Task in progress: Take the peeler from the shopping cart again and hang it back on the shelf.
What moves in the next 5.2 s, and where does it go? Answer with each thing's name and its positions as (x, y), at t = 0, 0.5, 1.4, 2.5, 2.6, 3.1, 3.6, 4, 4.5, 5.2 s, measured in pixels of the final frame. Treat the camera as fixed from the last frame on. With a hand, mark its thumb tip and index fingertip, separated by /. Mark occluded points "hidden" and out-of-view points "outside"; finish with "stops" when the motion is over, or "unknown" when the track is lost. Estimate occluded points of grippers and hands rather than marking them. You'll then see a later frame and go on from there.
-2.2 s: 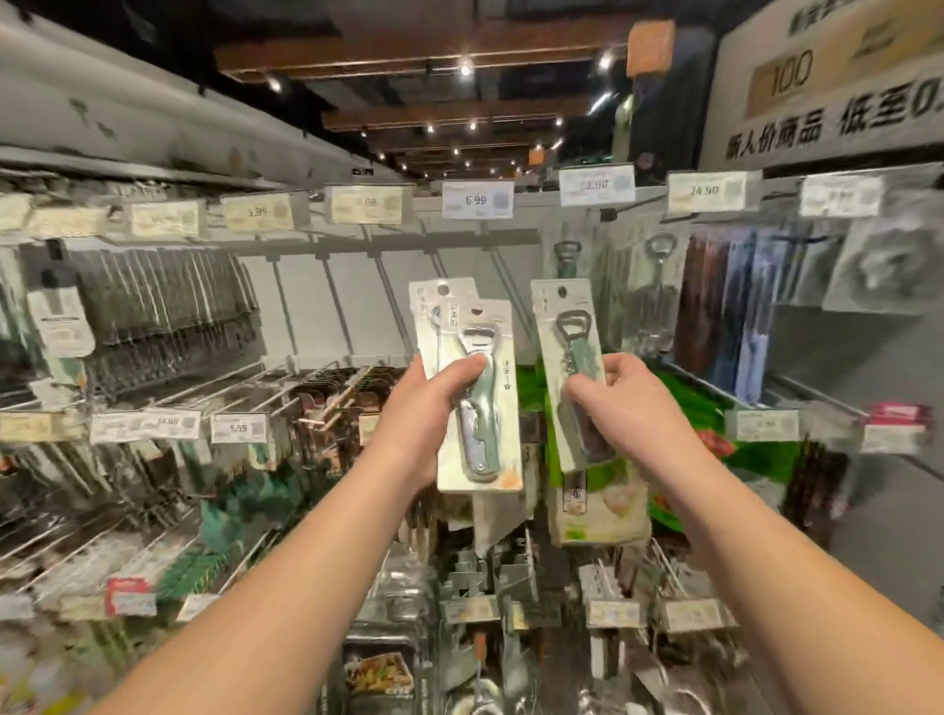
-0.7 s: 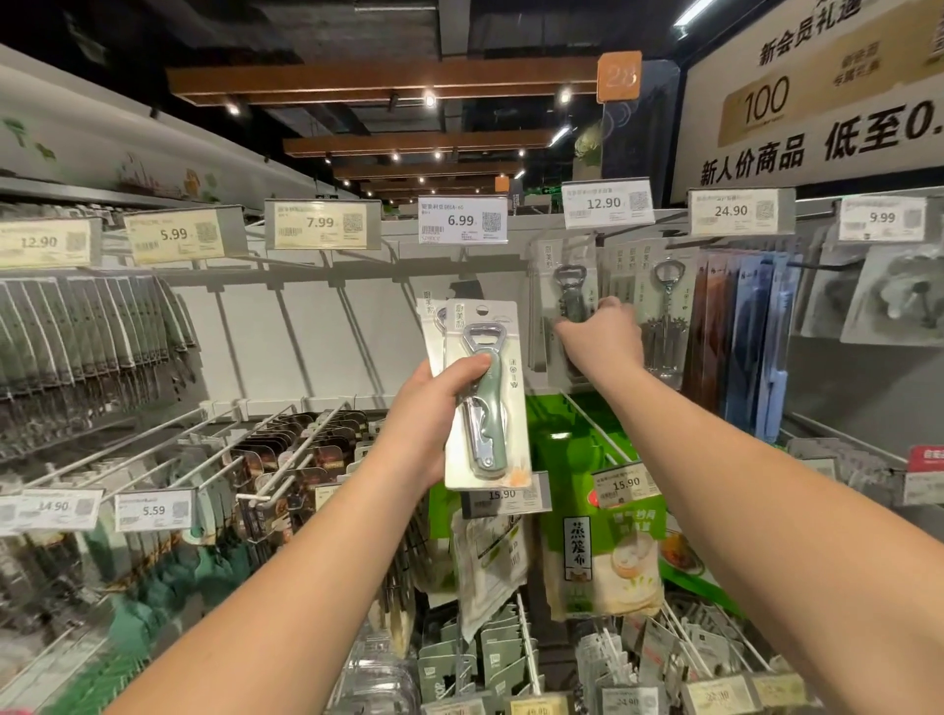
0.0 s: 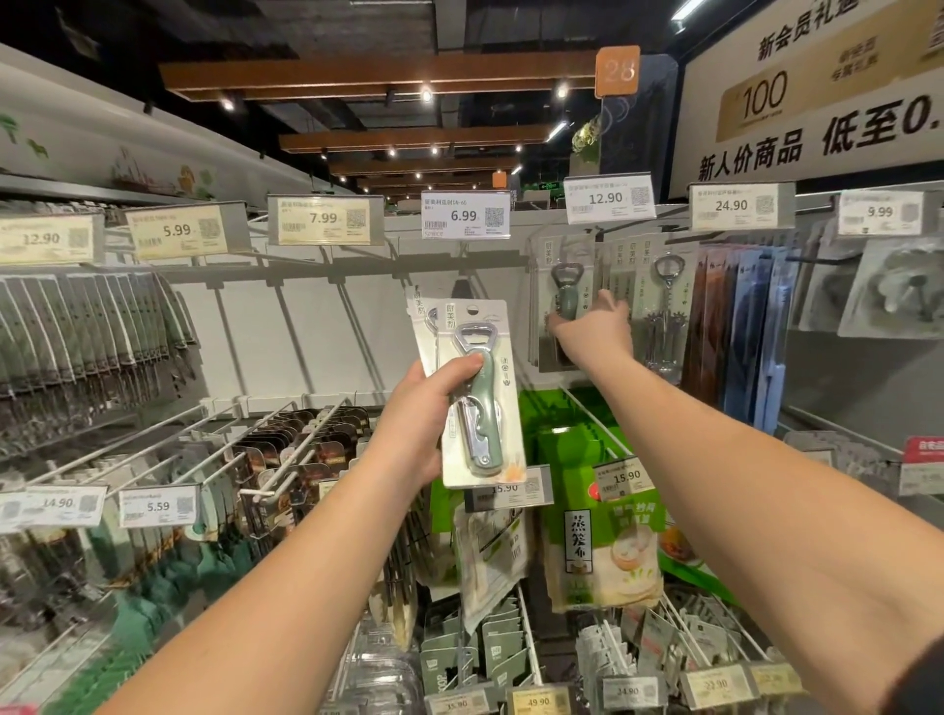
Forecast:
packaged green bottle opener: (479, 394) (498, 413) (608, 321) (570, 304) (571, 305) (573, 306) hidden hidden hidden hidden
packaged green bottle opener: (426, 345) (441, 366) (491, 384) (487, 379) (489, 381) (530, 360) (603, 345) (598, 314) (579, 308) (580, 307)
left hand: (480, 363)/(473, 351) (499, 379)/(485, 368) (514, 381)/(505, 367) (507, 372)/(501, 355) (509, 373)/(503, 356) (552, 367)/(551, 355) (584, 333)/(589, 343) (564, 309)/(575, 317) (544, 314)/(552, 311) (501, 353)/(501, 350)
right hand: (553, 314)/(603, 290) (476, 430)/(518, 367) (589, 345)/(632, 296) (551, 331)/(594, 298) (550, 331)/(595, 301) (568, 368)/(564, 376) (618, 351)/(608, 373) (614, 326)/(601, 341) (599, 321)/(591, 332) (615, 349)/(614, 343)

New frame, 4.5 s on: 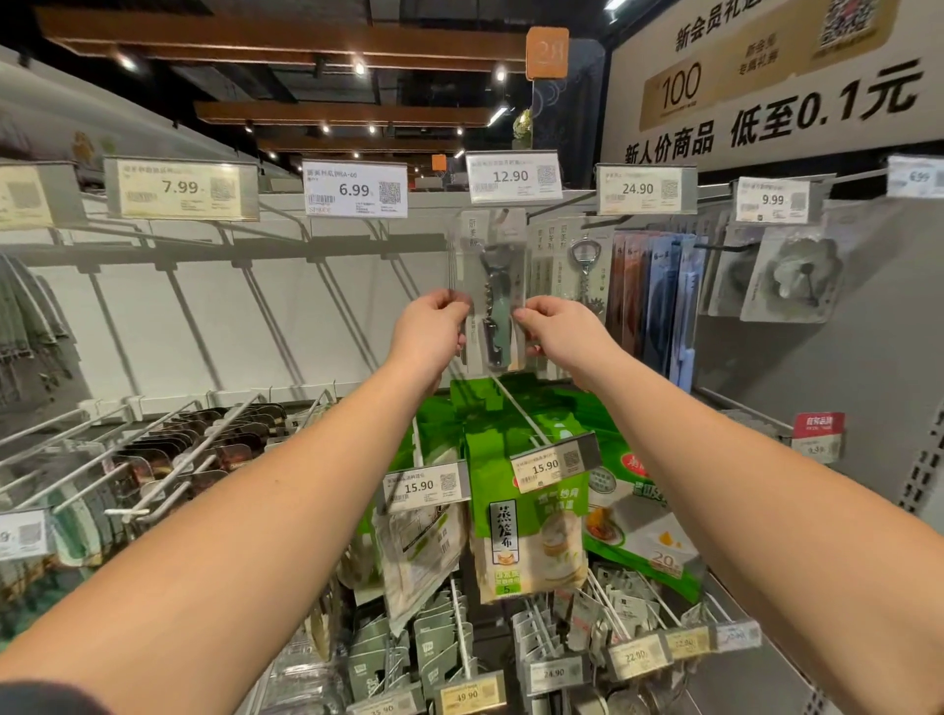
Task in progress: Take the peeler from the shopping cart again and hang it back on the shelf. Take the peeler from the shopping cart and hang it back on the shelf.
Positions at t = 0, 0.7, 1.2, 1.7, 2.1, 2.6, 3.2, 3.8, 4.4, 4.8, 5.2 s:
left hand: (460, 301)/(469, 297) (411, 343)/(412, 340) outside unknown
right hand: (517, 307)/(510, 318) (532, 336)/(532, 331) outside/(6, 610) outside unknown

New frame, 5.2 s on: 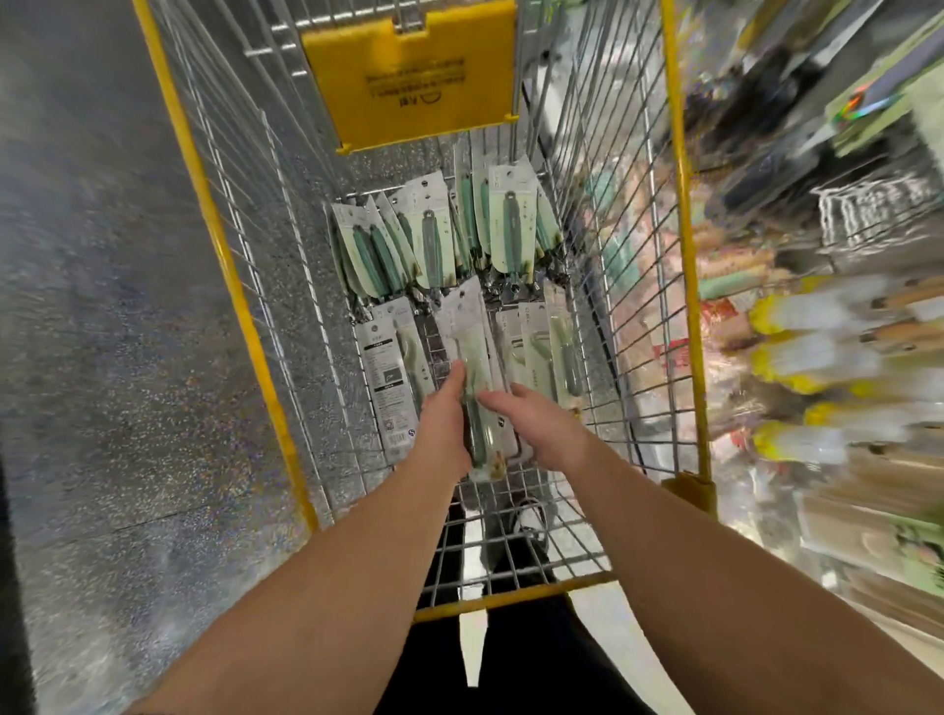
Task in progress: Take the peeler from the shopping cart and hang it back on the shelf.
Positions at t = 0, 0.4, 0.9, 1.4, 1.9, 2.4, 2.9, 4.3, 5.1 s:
packaged green peeler: (475, 377) (504, 377) (859, 567) hidden hidden hidden hidden hidden hidden
left hand: (469, 357)/(479, 386) (517, 356)/(533, 383) (866, 481)/(907, 489) unknown
right hand: (476, 388)/(508, 380) (512, 398)/(520, 374) (837, 529)/(795, 488) unknown

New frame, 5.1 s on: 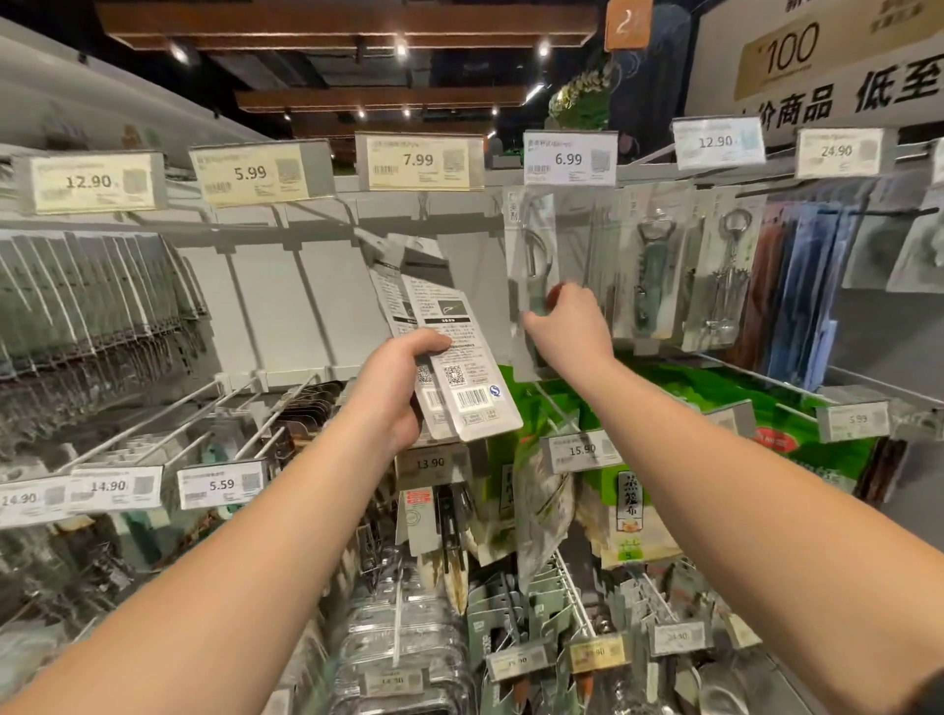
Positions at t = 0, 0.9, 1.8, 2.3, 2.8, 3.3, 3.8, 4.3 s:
packaged green peeler: (534, 283) (502, 272) (495, 277) stops
packaged green peeler: (457, 346) (441, 326) (449, 372) (492, 401) (512, 402) (505, 367) (574, 306) (562, 292)
packaged green peeler: (406, 327) (396, 312) (412, 375) (421, 397) (450, 382) (431, 345) (445, 356) (447, 366)
left hand: (451, 348)/(457, 340) (438, 335)/(440, 335) (435, 346)/(457, 370) (448, 415)/(446, 402) (486, 403)/(488, 376) (469, 368)/(463, 342) (470, 366)/(476, 372) (463, 360)/(474, 371)
right hand: (526, 309)/(544, 299) (497, 293)/(521, 283) (424, 408)/(446, 374) (506, 420)/(510, 377) (502, 413)/(515, 376) (506, 383)/(520, 355) (568, 327)/(598, 303) (552, 308)/(588, 280)

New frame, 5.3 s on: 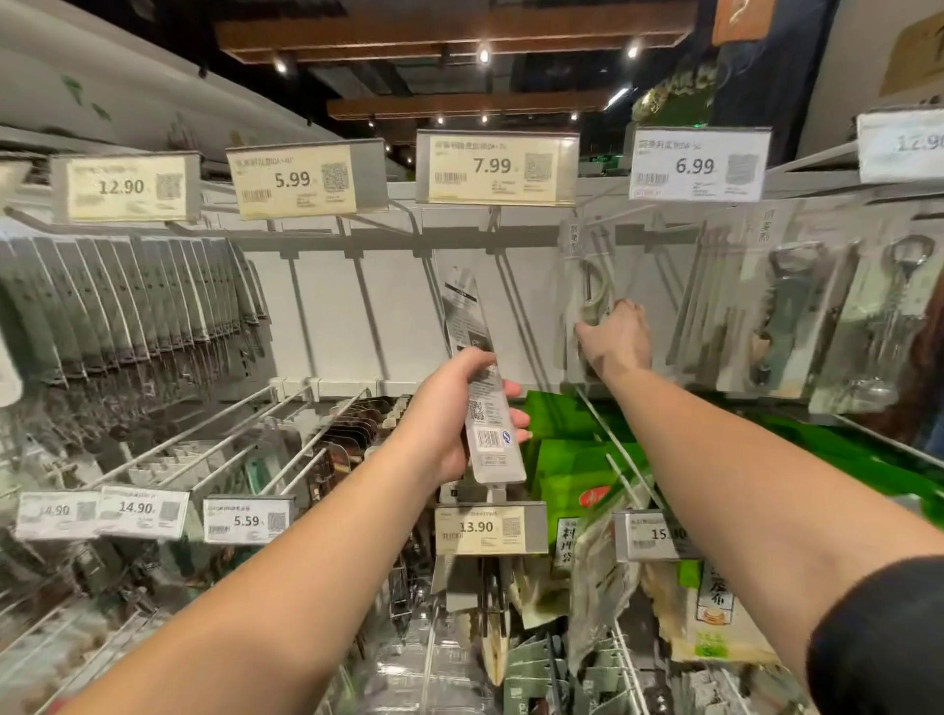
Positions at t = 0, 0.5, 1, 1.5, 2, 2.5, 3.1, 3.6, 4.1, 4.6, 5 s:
packaged green peeler: (481, 376) (495, 376) (477, 391) (607, 465) (687, 390) (677, 352) (642, 329) (605, 308) (591, 302) stops
left hand: (496, 363)/(514, 389) (503, 362)/(526, 394) (467, 357)/(504, 379) (572, 443)/(609, 448) (627, 389)/(655, 379) (612, 363)/(636, 348) (591, 346)/(594, 339) (569, 329)/(571, 332) (561, 326)/(557, 324) (546, 322)/(536, 324) (389, 377)/(390, 374)
right hand: (587, 323)/(617, 313) (579, 321)/(614, 309) (552, 347)/(540, 357) (618, 459)/(613, 474) (670, 405)/(674, 402) (666, 376)/(668, 367) (649, 345)/(637, 351) (616, 323)/(608, 327) (604, 317)/(595, 324) (608, 321)/(615, 317) (513, 366)/(512, 361)

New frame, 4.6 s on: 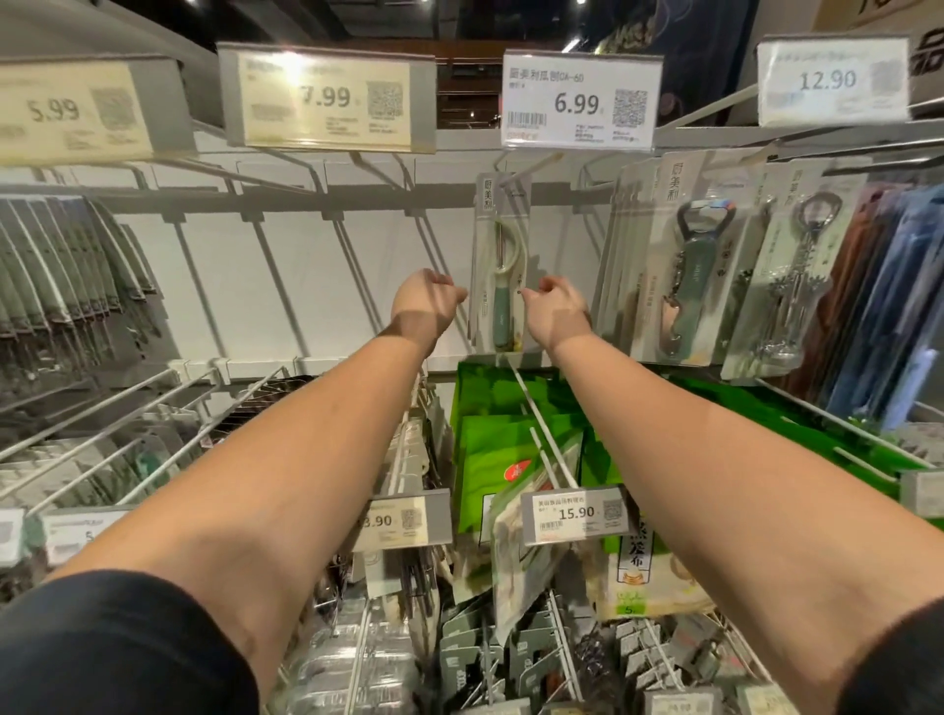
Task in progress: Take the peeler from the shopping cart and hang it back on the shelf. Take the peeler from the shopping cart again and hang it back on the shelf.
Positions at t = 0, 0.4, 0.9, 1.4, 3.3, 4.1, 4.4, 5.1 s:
left hand: (463, 292)/(454, 294) (249, 365)/(247, 362) outside unknown
right hand: (529, 289)/(538, 285) (401, 346)/(407, 339) outside outside outside outside outside outside

